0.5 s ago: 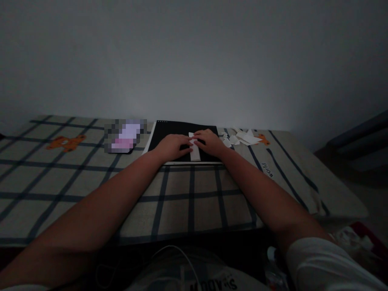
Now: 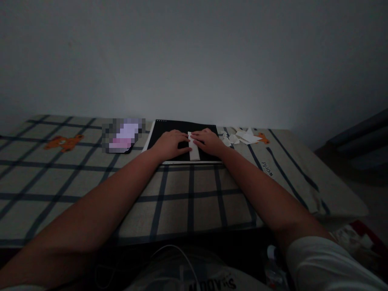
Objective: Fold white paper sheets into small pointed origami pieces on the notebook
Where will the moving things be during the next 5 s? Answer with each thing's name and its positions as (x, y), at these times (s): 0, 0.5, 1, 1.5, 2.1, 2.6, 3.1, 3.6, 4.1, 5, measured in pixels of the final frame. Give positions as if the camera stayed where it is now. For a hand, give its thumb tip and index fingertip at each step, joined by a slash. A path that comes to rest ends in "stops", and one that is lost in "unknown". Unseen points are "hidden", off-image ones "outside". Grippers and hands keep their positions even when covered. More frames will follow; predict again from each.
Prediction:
right hand: (194, 142)/(188, 138) (194, 142)/(189, 137) (196, 140)/(193, 141) (197, 143)/(193, 141) (197, 147)/(193, 142) (198, 155)/(193, 141) (198, 159)/(192, 140) (197, 145)/(193, 142) (198, 154)/(193, 141) (197, 150)/(193, 142)

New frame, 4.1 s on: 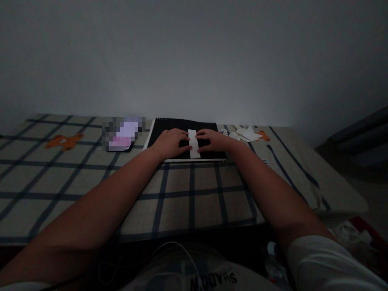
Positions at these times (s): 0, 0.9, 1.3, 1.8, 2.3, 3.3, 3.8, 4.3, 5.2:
right hand: (199, 152)/(193, 139) (197, 148)/(193, 140) (197, 146)/(193, 141) (197, 149)/(194, 142) (197, 140)/(197, 141) (197, 141)/(198, 141) (199, 144)/(199, 145) (197, 141)/(198, 142) (196, 136)/(195, 134)

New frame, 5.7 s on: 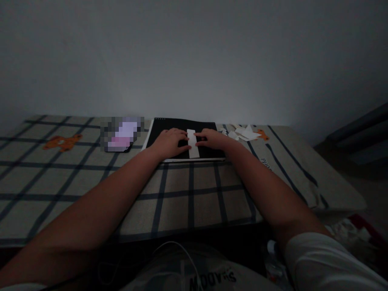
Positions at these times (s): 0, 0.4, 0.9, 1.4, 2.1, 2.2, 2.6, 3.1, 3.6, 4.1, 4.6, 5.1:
white paper sheet: (193, 144) (192, 143) (193, 143) (193, 143) (193, 143) (193, 143) (194, 143) (193, 143) (193, 142) (193, 135) (192, 133) (189, 133)
left hand: (190, 147)/(188, 142) (190, 147)/(188, 141) (191, 147)/(189, 140) (190, 147)/(189, 141) (190, 146)/(190, 141) (190, 146)/(190, 141) (189, 146)/(190, 141) (189, 146)/(190, 140) (190, 146)/(190, 141) (183, 130)/(183, 123) (189, 135)/(188, 122) (188, 135)/(186, 128)
right hand: (196, 145)/(192, 136) (197, 148)/(193, 136) (196, 140)/(193, 138) (197, 138)/(195, 137) (196, 138)/(194, 137) (196, 138)/(194, 138) (197, 134)/(193, 132) (196, 132)/(193, 125) (194, 138)/(192, 137) (196, 134)/(196, 133) (194, 132)/(196, 131) (193, 133)/(198, 134)

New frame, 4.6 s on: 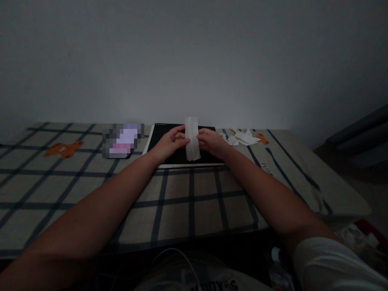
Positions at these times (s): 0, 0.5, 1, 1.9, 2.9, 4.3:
white paper sheet: (192, 138) (190, 139) (191, 136) (191, 134) (192, 126) (190, 139)
left hand: (189, 140)/(188, 128) (188, 140)/(186, 133) (186, 136)/(182, 137) (184, 134)/(181, 137) (184, 131)/(182, 132) (188, 141)/(187, 139)

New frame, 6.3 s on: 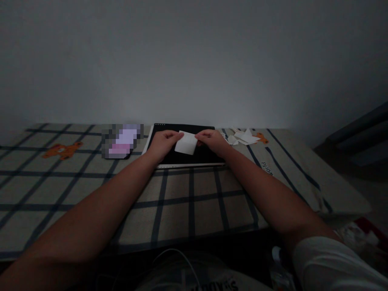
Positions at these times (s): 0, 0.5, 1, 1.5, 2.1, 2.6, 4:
white paper sheet: (187, 143) (187, 144) (187, 142) (189, 141) (188, 135) (192, 129) (187, 130)

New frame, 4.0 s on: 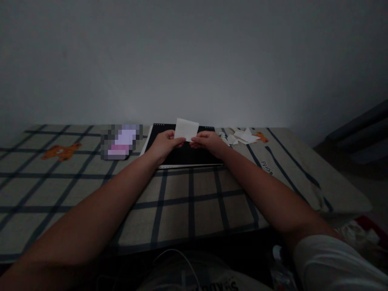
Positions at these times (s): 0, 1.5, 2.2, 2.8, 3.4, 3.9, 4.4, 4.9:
white paper sheet: (186, 130) (190, 138) (191, 141) (192, 144) (195, 143) (192, 151) stops
left hand: (187, 140)/(183, 137) (186, 148)/(183, 145) (187, 150)/(184, 148) (187, 152)/(185, 150) (193, 153)/(191, 149) (189, 140)/(188, 140) stops
right hand: (190, 138)/(193, 141) (197, 132)/(198, 134) (194, 134)/(195, 136) (194, 135)/(195, 136) (196, 133)/(196, 135) (190, 139)/(191, 141) stops

